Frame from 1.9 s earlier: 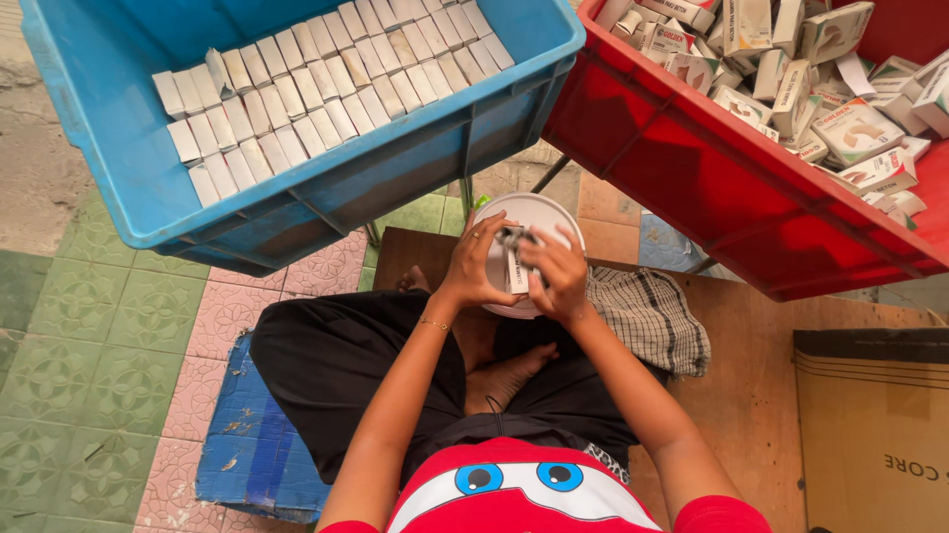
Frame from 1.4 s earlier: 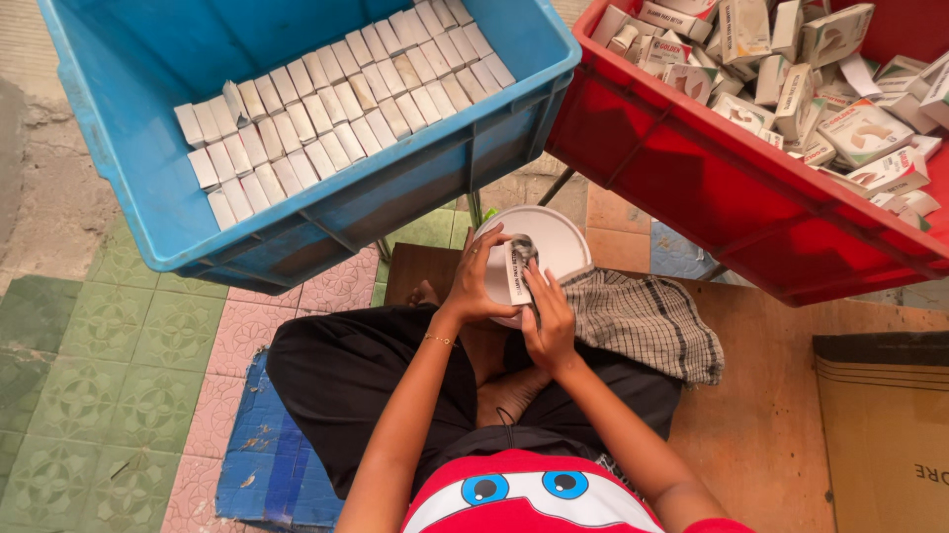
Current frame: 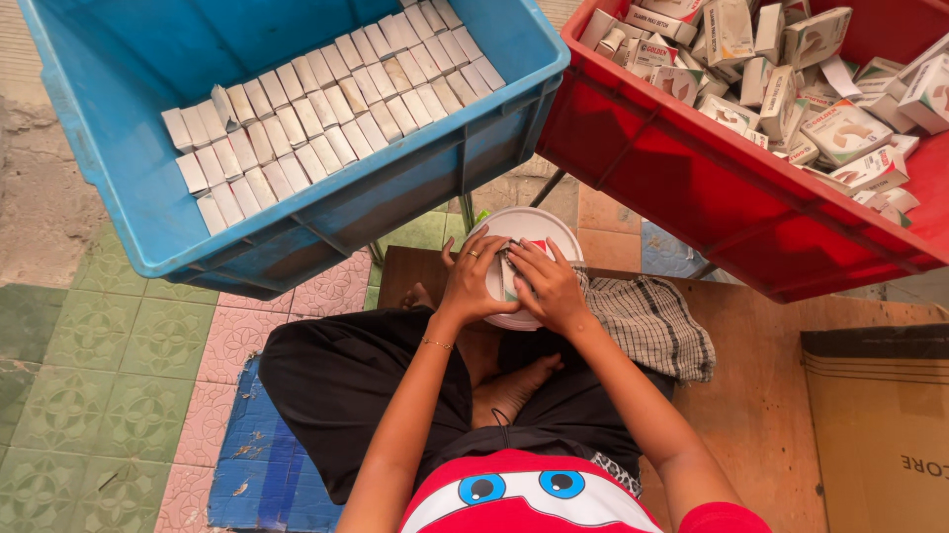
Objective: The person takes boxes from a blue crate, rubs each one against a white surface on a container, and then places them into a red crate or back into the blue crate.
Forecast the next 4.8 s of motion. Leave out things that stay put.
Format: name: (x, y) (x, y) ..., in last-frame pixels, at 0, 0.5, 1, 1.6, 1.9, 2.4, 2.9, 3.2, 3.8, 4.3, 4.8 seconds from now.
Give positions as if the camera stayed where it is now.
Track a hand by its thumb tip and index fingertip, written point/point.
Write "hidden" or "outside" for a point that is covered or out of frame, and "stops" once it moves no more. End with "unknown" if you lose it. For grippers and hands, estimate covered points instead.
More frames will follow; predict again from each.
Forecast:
checkered cloth: (648, 321) (639, 320) (637, 324) (630, 313) (631, 315) (641, 318) (645, 320) (647, 322) (644, 324) (643, 330) (647, 332)
right hand: (513, 280)/(506, 254) (504, 292)/(494, 276) (507, 294)/(498, 270) (495, 302)/(488, 276) (493, 300)/(487, 272) (539, 279)/(529, 262) (499, 310)/(490, 287) (515, 265)/(513, 239) (498, 259)/(507, 240) (505, 311)/(512, 274) (498, 323)/(493, 293)

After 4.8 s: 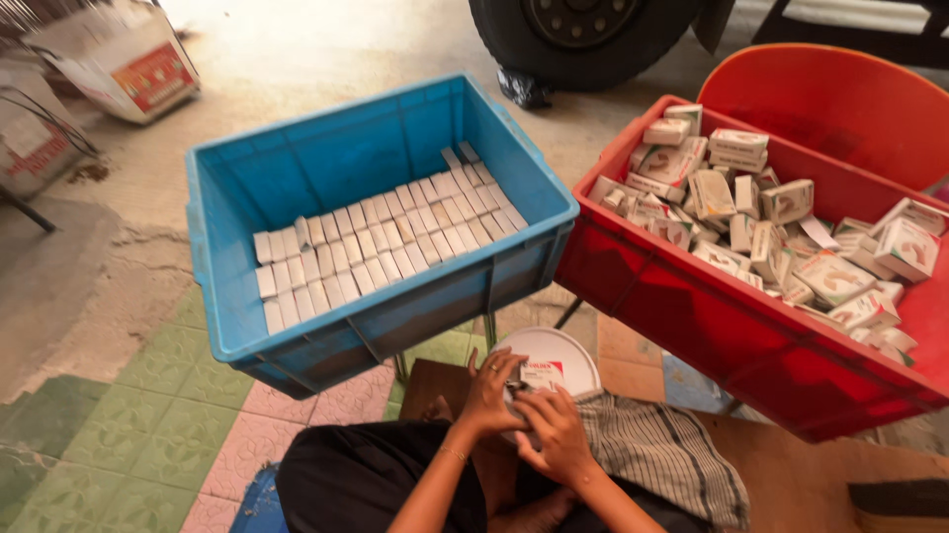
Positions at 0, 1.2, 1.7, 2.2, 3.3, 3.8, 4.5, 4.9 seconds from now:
small white printed box: (538, 383) (540, 388) (539, 385) (535, 387) (537, 385) (499, 290) (406, 156) (426, 147)
checkered cloth: (661, 453) (667, 456) (665, 449) (672, 457) (604, 438) stops
left hand: (529, 421)/(526, 361) (539, 426)/(526, 361) (533, 418)/(524, 361) (537, 430)/(522, 358) (527, 377)/(509, 360) (509, 316)/(468, 271) (410, 126)/(393, 150) (432, 147)/(417, 145)
right hand: (518, 436)/(513, 405) (521, 424)/(525, 391) (512, 433)/(516, 390) (538, 367)/(544, 358) (584, 390)/(573, 373) (515, 320)/(529, 276) (420, 133)/(418, 151) (437, 132)/(434, 148)

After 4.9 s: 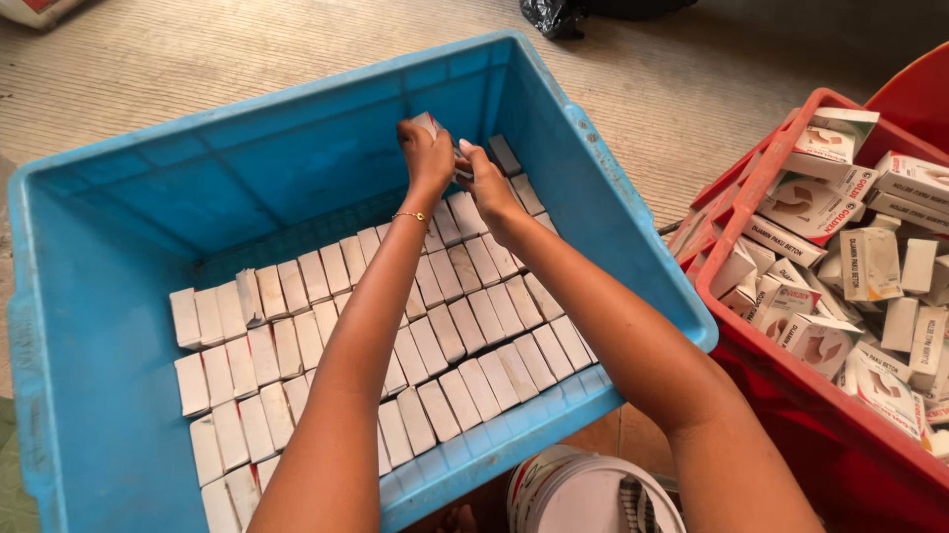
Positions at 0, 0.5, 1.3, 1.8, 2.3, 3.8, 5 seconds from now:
small white printed box: (434, 141) (431, 126) (466, 192) hidden hidden hidden hidden
left hand: (442, 132)/(418, 125) (449, 129)/(425, 116) (487, 136)/(445, 141) (518, 127)/(480, 163) (497, 177)/(447, 149) outside/(929, 331) outside
right hand: (459, 137)/(448, 151) (498, 126)/(506, 113) (454, 211)/(474, 167) (451, 214)/(462, 184) (451, 208)/(458, 169) outside outside

